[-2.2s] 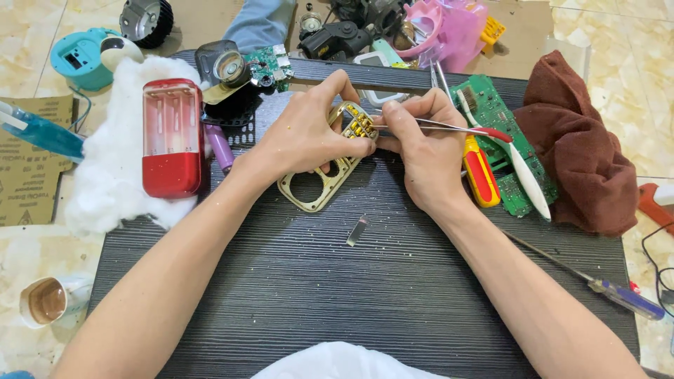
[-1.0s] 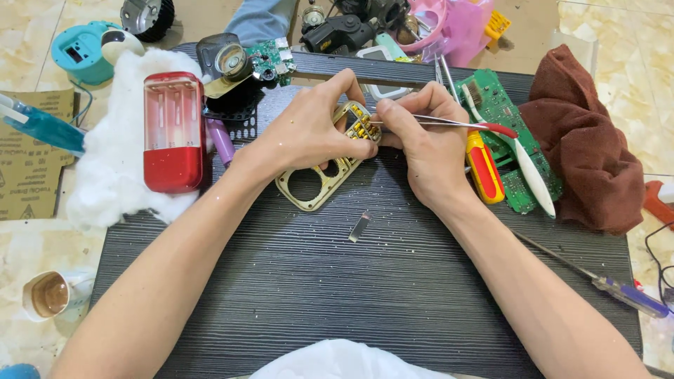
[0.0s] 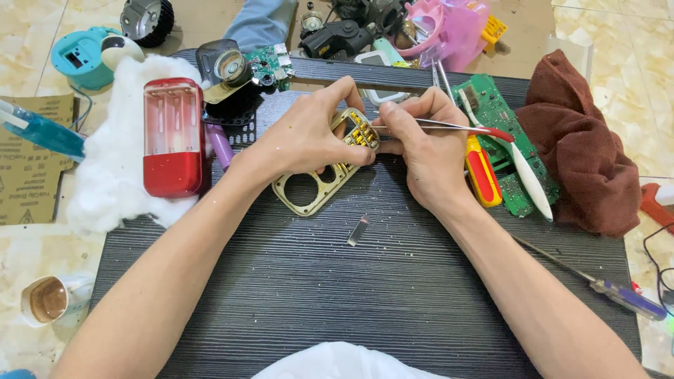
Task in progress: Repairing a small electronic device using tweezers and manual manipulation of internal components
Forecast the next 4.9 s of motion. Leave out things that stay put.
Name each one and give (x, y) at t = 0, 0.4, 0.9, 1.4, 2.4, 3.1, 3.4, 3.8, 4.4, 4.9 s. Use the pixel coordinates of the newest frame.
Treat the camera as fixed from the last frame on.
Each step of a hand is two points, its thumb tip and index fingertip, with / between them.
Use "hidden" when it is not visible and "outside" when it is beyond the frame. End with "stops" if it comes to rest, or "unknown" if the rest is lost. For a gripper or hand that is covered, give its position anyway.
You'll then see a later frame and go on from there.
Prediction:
gold radio faceplate with keypad: (326, 162) (326, 161) (325, 161) (326, 161) (325, 160) (324, 161) (325, 161) (325, 163) (325, 163) (324, 148)
left hand: (361, 159)/(360, 118) (360, 159)/(360, 116) (359, 158)/(358, 115) (360, 156)/(359, 115) (360, 157)/(357, 115) (357, 156)/(356, 115) (359, 158)/(358, 115) (358, 159)/(358, 115) (362, 160)/(359, 117) (377, 145)/(333, 109)
right hand: (386, 104)/(402, 116) (385, 103)/(400, 116) (383, 105)/(398, 117) (385, 104)/(399, 117) (372, 118)/(391, 117) (372, 116)/(392, 119) (375, 114)/(393, 116) (367, 117)/(385, 118) (365, 118)/(383, 116) (376, 107)/(390, 108)

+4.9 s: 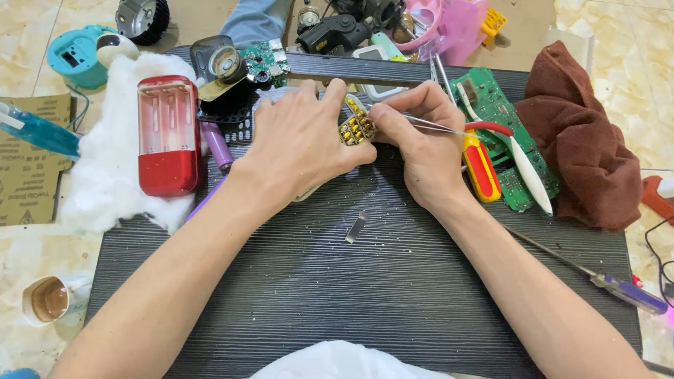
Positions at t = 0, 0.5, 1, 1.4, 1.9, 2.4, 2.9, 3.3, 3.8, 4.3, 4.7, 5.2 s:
gold radio faceplate with keypad: (321, 145) (321, 131) (318, 121) (317, 118) (319, 118) (319, 118) (320, 117) (320, 117) (321, 119) (318, 122) (330, 114) (338, 94)
metal tweezers: (418, 121) (424, 119) (428, 114) (427, 113) (430, 114) (427, 112) (431, 112) (431, 112) (433, 114) (432, 115) (434, 116) (460, 124)
left hand: (375, 141)/(330, 106) (371, 154)/(352, 92) (383, 148)/(353, 86) (384, 145)/(352, 87) (384, 146)/(354, 89) (384, 145)/(354, 89) (385, 145)/(354, 88) (384, 142)/(355, 88) (383, 143)/(356, 90) (379, 151)/(354, 95) (384, 166)/(368, 92) (330, 89)/(277, 53)
right hand: (373, 104)/(387, 104) (391, 105)/(402, 105) (389, 107)/(398, 98) (388, 103)/(395, 99) (394, 102)/(404, 99) (391, 102)/(399, 99) (398, 99)/(405, 96) (396, 98)/(405, 99) (399, 100)/(408, 103) (404, 99)/(417, 100) (399, 105)/(409, 95) (418, 109)/(427, 102)

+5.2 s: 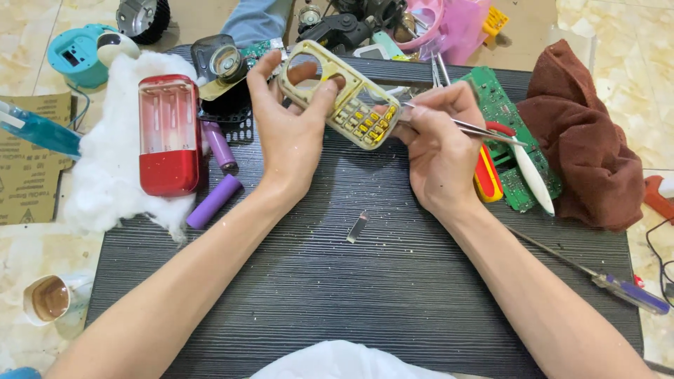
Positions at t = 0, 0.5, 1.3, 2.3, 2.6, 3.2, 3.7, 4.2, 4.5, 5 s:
gold radio faceplate with keypad: (339, 95) (340, 75) (337, 79) (339, 81) (342, 77) (355, 92) stops
metal tweezers: (461, 125) (426, 128) (424, 136) (424, 134) (422, 129) (421, 126) (411, 135) (411, 134) (409, 136) (413, 132)
left hand: (331, 90)/(278, 53) (344, 61)/(339, 53) (343, 66)/(322, 43) (345, 63)/(334, 51) (341, 60)/(337, 32) (359, 85)/(346, 43) (357, 84)/(347, 44) (356, 83)/(352, 40) (356, 82)/(337, 40) (357, 83)/(348, 41)
right hand: (419, 110)/(428, 103) (381, 127)/(395, 120) (377, 127)/(393, 129) (376, 129)/(393, 134) (377, 125)/(389, 117) (375, 119)/(389, 116) (365, 134)/(376, 133) (368, 133)/(379, 134) (368, 140)/(378, 141) (369, 132)/(380, 135)

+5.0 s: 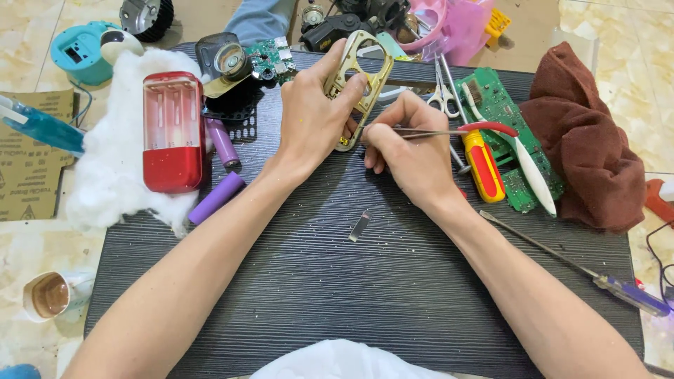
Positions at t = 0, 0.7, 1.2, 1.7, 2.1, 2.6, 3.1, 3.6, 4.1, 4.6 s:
metal tweezers: (415, 132) (405, 146) (421, 130) (422, 130) (425, 125) (421, 128) (417, 132) (417, 135) (418, 134) (415, 139)
left hand: (360, 82)/(351, 41) (359, 82)/(354, 44) (361, 88)/(350, 45) (356, 85)/(351, 57) (339, 86)/(332, 72) (339, 80)/(328, 72) stops
right hand: (371, 132)/(383, 134) (365, 147)/(373, 148) (376, 125)/(388, 127) (375, 125)/(387, 109) (387, 123)/(393, 119) (382, 125)/(389, 118) (375, 133)/(384, 131) (373, 133)/(385, 131) (374, 132)/(386, 133) (371, 138)/(384, 138)

